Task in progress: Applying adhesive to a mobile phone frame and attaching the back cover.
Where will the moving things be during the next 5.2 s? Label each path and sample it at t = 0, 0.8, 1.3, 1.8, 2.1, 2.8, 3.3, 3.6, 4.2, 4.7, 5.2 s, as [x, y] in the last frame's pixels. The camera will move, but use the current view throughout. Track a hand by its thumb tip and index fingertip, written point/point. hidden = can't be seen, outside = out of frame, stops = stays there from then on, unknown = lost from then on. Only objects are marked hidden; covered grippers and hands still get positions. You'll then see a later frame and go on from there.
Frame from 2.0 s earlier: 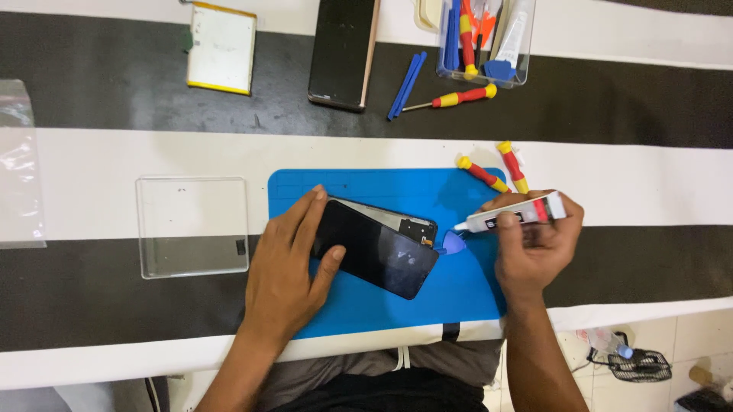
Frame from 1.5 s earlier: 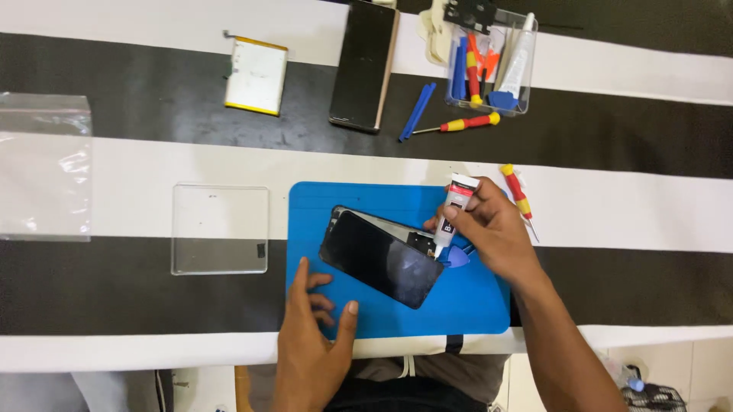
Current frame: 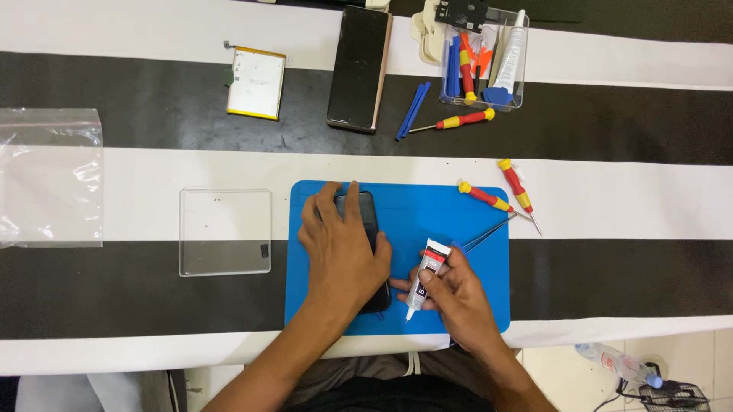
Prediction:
black smartphone with loose panel: [365, 252] [350, 257] stops
B-7000 glue tube with red and black label: [426, 276] [417, 193] [411, 199] [410, 200] [407, 199] [408, 196] [409, 194] [408, 194] [407, 191] [410, 186] [409, 183]
left hand: [382, 235]/[353, 185] [359, 211]/[355, 203] [351, 203]/[352, 205] stops
right hand: [423, 273]/[420, 257] [408, 202]/[419, 173] [403, 206]/[415, 178] [404, 207]/[412, 180] [402, 207]/[412, 179] [404, 203]/[414, 176] [406, 199]/[417, 173] [403, 198]/[414, 173] [404, 193]/[415, 168] [402, 190]/[417, 166] [404, 185]/[418, 164]

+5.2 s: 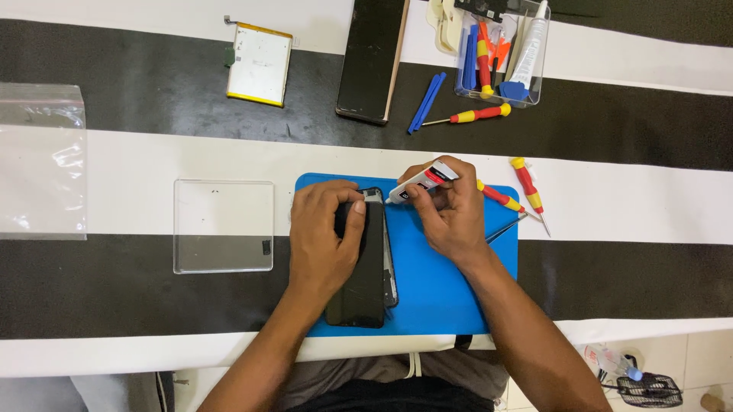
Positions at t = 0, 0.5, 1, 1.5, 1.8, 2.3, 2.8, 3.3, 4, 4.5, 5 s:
B-7000 glue tube with red and black label: [421, 182] [420, 180] [420, 179] [419, 179] [418, 179] [418, 180] [430, 174] [468, 168] [479, 177] [461, 224] [409, 199]
left hand: [358, 199]/[361, 198] [360, 200]/[362, 201] [361, 200]/[362, 202] [362, 201]/[363, 202] [361, 201]/[363, 202] [361, 203]/[364, 203] [363, 202]/[365, 204] [378, 238]/[345, 201] [396, 297]/[335, 254] [363, 338]/[308, 296] [363, 373]/[320, 322]
right hand: [416, 184]/[432, 162] [411, 184]/[430, 162] [409, 181]/[427, 163] [409, 179]/[428, 163] [409, 179]/[427, 162] [409, 180]/[426, 165] [417, 180]/[438, 158] [464, 169]/[485, 148] [467, 180]/[489, 157] [461, 231]/[462, 196] [404, 195]/[405, 190]

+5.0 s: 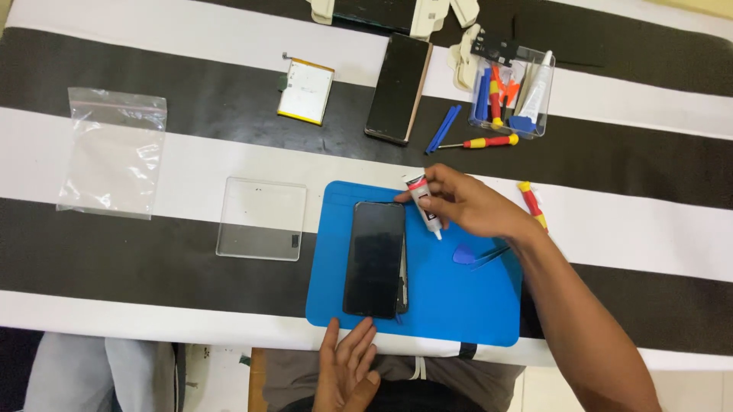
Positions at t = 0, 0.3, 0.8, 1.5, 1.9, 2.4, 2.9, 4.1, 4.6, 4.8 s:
black smartphone with loose panel: [376, 260] [388, 267] [387, 275] [386, 281] [378, 287] stops
B-7000 glue tube with red and black label: [424, 204] [463, 240] [472, 305] [382, 217] [346, 235] [344, 236] [349, 234] [359, 231] stops
left hand: [371, 367]/[335, 318] [364, 354]/[323, 306] [348, 295]/[311, 253] [344, 314]/[331, 277] [342, 313]/[330, 282] stops
right hand: [419, 199]/[421, 196] [461, 244]/[466, 238] [471, 309]/[472, 299] [383, 226]/[384, 199] [343, 250]/[346, 223] [341, 248]/[344, 223] [346, 245]/[347, 220] [354, 242]/[357, 218] [358, 245]/[362, 218] [359, 244]/[364, 217]

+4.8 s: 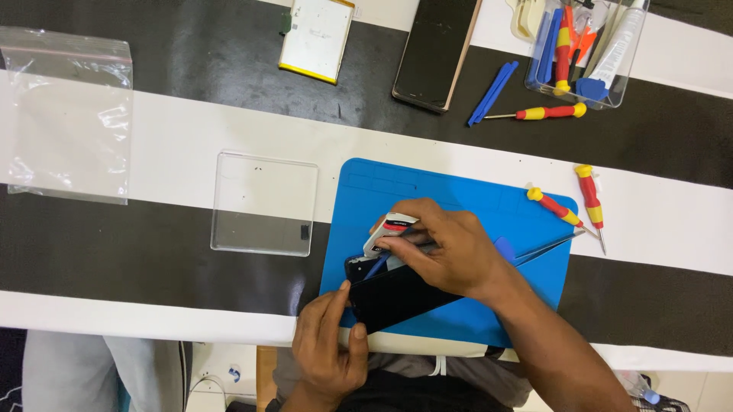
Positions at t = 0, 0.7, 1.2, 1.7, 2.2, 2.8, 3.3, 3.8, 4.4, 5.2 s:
black smartphone with loose panel: [405, 292] [409, 289] [415, 283] [437, 257] [458, 225] [466, 226] stops
B-7000 glue tube with red and black label: [389, 231] [410, 227] [495, 206] [536, 230] [538, 183] [514, 174] [504, 173] [512, 174] [520, 175] [522, 176]
left hand: [357, 327]/[343, 287] [356, 327]/[344, 286] [368, 318]/[346, 276] [405, 276]/[377, 224] [410, 235]/[393, 191] [409, 238]/[400, 201] stops
right hand: [383, 248]/[389, 214] [405, 239]/[411, 209] [496, 207]/[510, 195] [547, 231]/[555, 218] [546, 182]/[561, 169] [497, 182]/[519, 155] [490, 180]/[512, 154] [495, 182]/[522, 155] [503, 183]/[532, 157] [505, 184]/[535, 160]

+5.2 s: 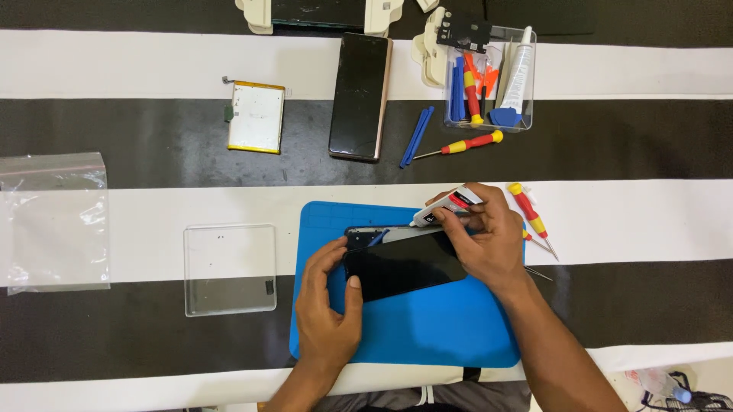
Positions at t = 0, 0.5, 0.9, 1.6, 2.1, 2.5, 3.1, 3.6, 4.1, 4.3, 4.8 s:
B-7000 glue tube with red and black label: [447, 206] [452, 204] [457, 204] [508, 178] [479, 171] stops
blue plastic pry stick: [377, 238] [377, 238] [377, 238] [377, 238] [377, 238] [373, 241] [432, 168] stops
left hand: [352, 277]/[345, 248] [352, 277]/[345, 248] [352, 276]/[345, 249] [352, 277]/[345, 249] [351, 280]/[344, 251] [352, 281]/[344, 252] [353, 280]/[343, 247] [371, 274]/[347, 230] [370, 268]/[349, 225] [388, 276]/[355, 219] [405, 288]/[400, 227]
right hand: [438, 214]/[459, 189] [442, 211]/[464, 185] [448, 211]/[470, 185] [505, 180]/[526, 169] [474, 184]/[542, 132] [381, 238]/[378, 233] [455, 215]/[463, 186] [430, 289]/[441, 222] [430, 289]/[440, 223] [431, 289]/[442, 223] [472, 251]/[484, 205]

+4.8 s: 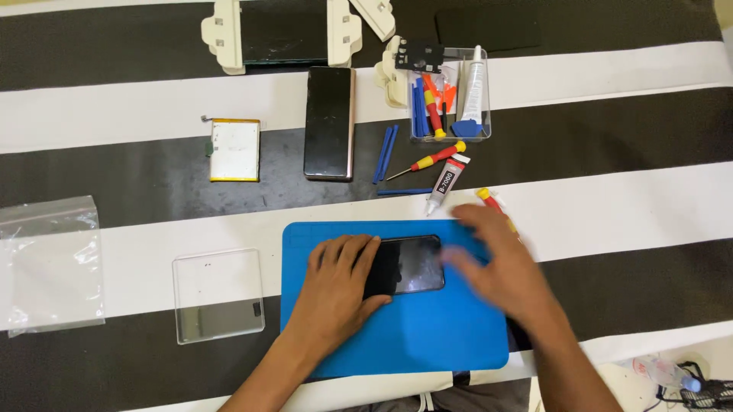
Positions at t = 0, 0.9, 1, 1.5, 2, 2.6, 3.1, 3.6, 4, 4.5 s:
B-7000 glue tube with red and black label: [447, 182] [473, 198] [479, 203] [463, 207] [462, 209] [462, 214] [460, 221] [481, 198] [501, 174] [491, 175]
right hand: [445, 256]/[453, 212] [466, 209]/[463, 208] [466, 214]/[462, 204] [453, 224]/[458, 192] [451, 226]/[458, 195] [451, 228]/[455, 203] [449, 235]/[463, 226] [470, 216]/[473, 195] [490, 182]/[526, 142] [477, 183]/[508, 146]

